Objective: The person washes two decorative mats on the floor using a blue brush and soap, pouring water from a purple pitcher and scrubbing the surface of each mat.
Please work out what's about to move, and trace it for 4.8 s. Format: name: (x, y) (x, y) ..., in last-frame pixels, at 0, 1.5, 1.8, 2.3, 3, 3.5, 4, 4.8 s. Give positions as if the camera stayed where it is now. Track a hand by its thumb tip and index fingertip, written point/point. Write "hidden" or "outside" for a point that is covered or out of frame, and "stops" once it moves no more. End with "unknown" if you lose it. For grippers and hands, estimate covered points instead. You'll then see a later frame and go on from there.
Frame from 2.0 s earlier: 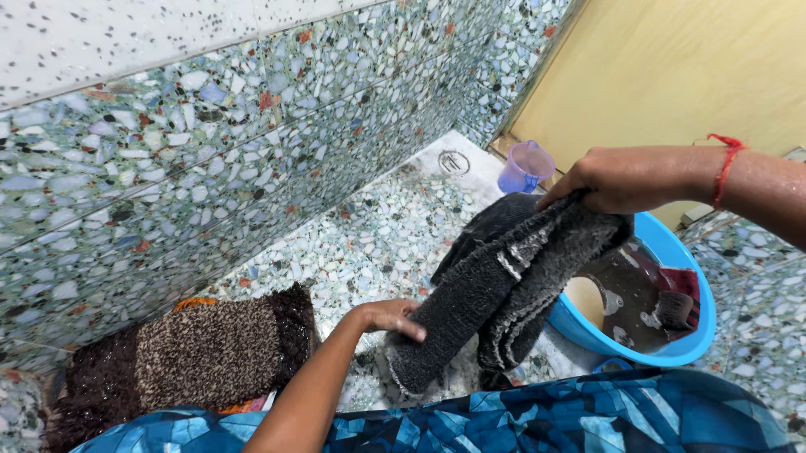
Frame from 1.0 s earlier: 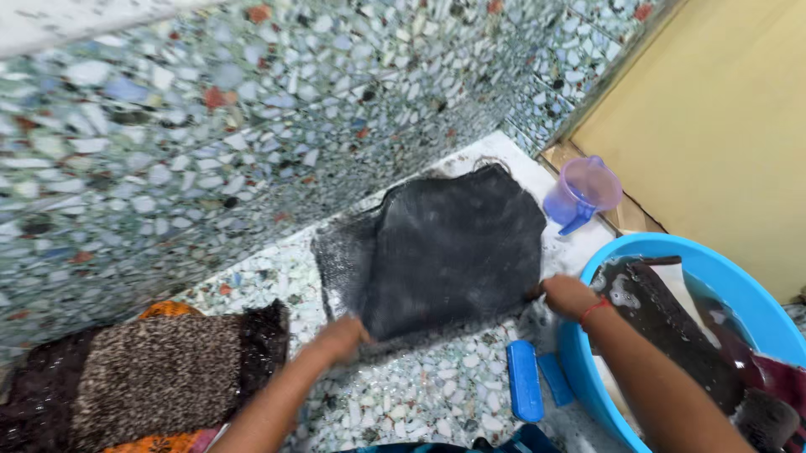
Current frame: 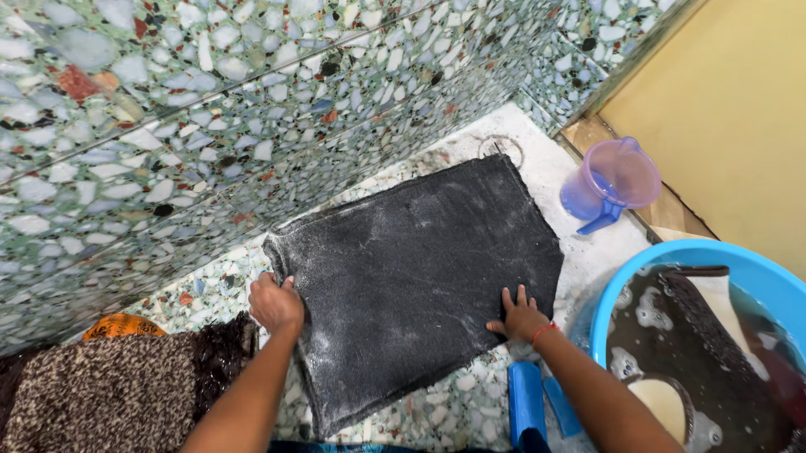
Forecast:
dark grey mat: (409, 283) (403, 278) (403, 278) (403, 278) (403, 278) (403, 278) (434, 282) (414, 280)
purple pitcher with blue handle: (611, 184) (611, 184) (614, 174) (615, 183) (481, 414) (424, 393) (402, 421) (212, 292)
left hand: (289, 280)/(270, 277) (393, 393)/(361, 322) (395, 396)/(362, 324) (401, 394)/(368, 321) (394, 306)/(382, 309) (415, 436)/(406, 388) (515, 429)/(493, 374) (207, 321)/(211, 311)
right hand: (486, 324)/(506, 287) (561, 214)/(579, 199) (575, 204)/(593, 192) (587, 203)/(591, 205) (481, 378)/(452, 351) (456, 409)/(449, 375) (475, 253)/(446, 250) (551, 288)/(534, 287)

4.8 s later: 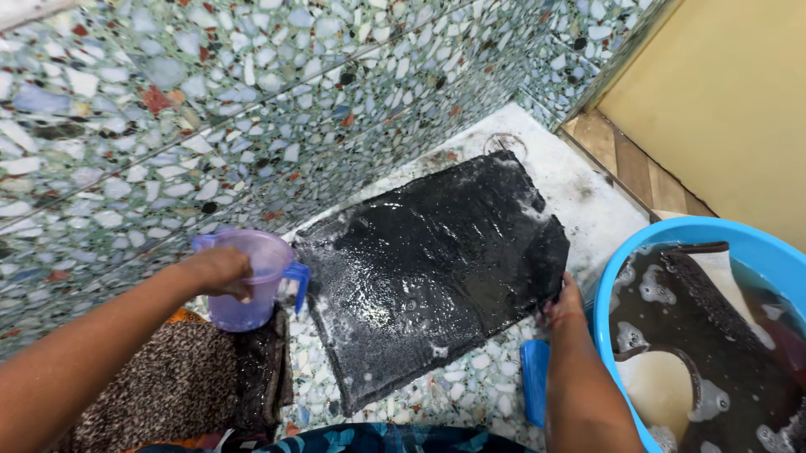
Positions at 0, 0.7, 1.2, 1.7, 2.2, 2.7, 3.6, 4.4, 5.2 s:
dark grey mat: (428, 271) (428, 269) (362, 306) stops
purple pitcher with blue handle: (247, 278) (255, 276) (342, 218) (377, 110) (384, 78) (395, 83) (411, 112) (407, 121) (407, 126)
left hand: (244, 305)/(246, 297) (246, 301)/(250, 295) (342, 217)/(340, 199) (360, 138)/(376, 120) (368, 117)/(375, 97) (381, 119)/(388, 101) (389, 138)/(398, 122) (385, 125)/(385, 132) (383, 130)/(382, 136)
right hand: (559, 268)/(544, 269) (530, 278)/(556, 264) outside unknown

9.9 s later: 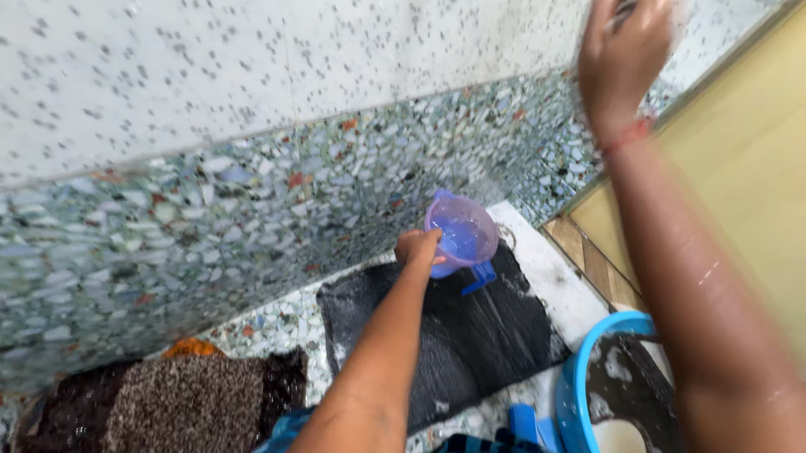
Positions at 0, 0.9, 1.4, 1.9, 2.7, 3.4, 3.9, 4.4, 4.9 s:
purple pitcher with blue handle: (458, 235) (531, 301) (587, 296) (591, 292) (583, 291) stops
blue soap bar: (550, 435) (550, 435) (550, 435) (550, 435) (550, 435) (545, 439) (534, 448) (481, 354) (411, 325)
left hand: (441, 234)/(436, 240) (410, 335)/(399, 324) (445, 363)/(416, 312) (451, 351)/(422, 313) (429, 359)/(417, 322) (332, 411)/(324, 375) (323, 415)/(315, 380) (361, 389)/(349, 358) (383, 362)/(368, 328)

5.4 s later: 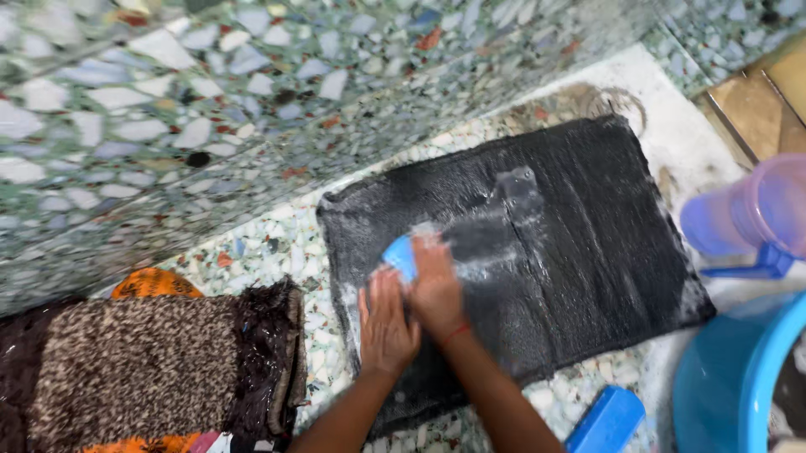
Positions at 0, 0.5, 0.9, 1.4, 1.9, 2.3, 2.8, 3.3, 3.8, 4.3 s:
blue soap bar: (403, 257) (342, 239) (308, 229) (323, 215) (394, 180) (347, 260) (345, 285) (522, 237) (630, 201) (559, 148)
left hand: (417, 314)/(394, 274) (407, 332)/(377, 293) (404, 339)/(374, 298) (397, 330)/(372, 296) (397, 328)/(378, 293) (392, 326)/(364, 294) (361, 288)/(335, 267) (401, 272)/(368, 241) (401, 287)/(371, 253) (416, 258)/(384, 231)
right hand: (414, 265)/(433, 228) (348, 254)/(358, 213) (332, 228)/(343, 192) (334, 236)/(340, 203) (404, 195)/(416, 163) (371, 270)/(352, 250) (352, 309)/(348, 276) (466, 244)/(477, 221) (574, 210)/(597, 189) (518, 176)/(529, 163)

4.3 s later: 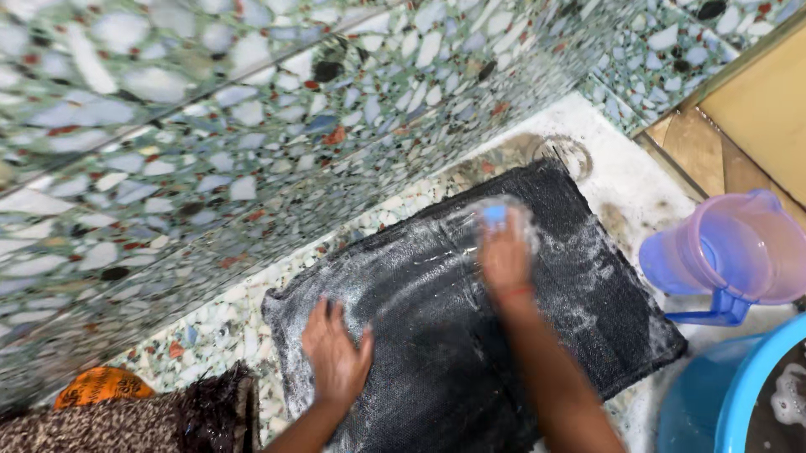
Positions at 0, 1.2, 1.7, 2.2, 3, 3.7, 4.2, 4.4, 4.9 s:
blue soap bar: (495, 216) (457, 202) (619, 322) (592, 304) (600, 335) (430, 327) (555, 359) (551, 356) (473, 370)
left hand: (376, 327)/(342, 300) (398, 287)/(366, 257) (397, 286)/(363, 257) (392, 302)/(362, 268) outside/(380, 427) outside/(379, 426) outside/(378, 422) outside/(380, 421) outside/(382, 414)
right hand: (473, 232)/(484, 217) (456, 221)/(448, 200) (583, 300)/(612, 291) (554, 304)/(575, 290) (550, 330)/(568, 308) (419, 338)/(437, 305) (517, 366)/(540, 340) (532, 369)/(545, 340) (457, 384)/(467, 351)

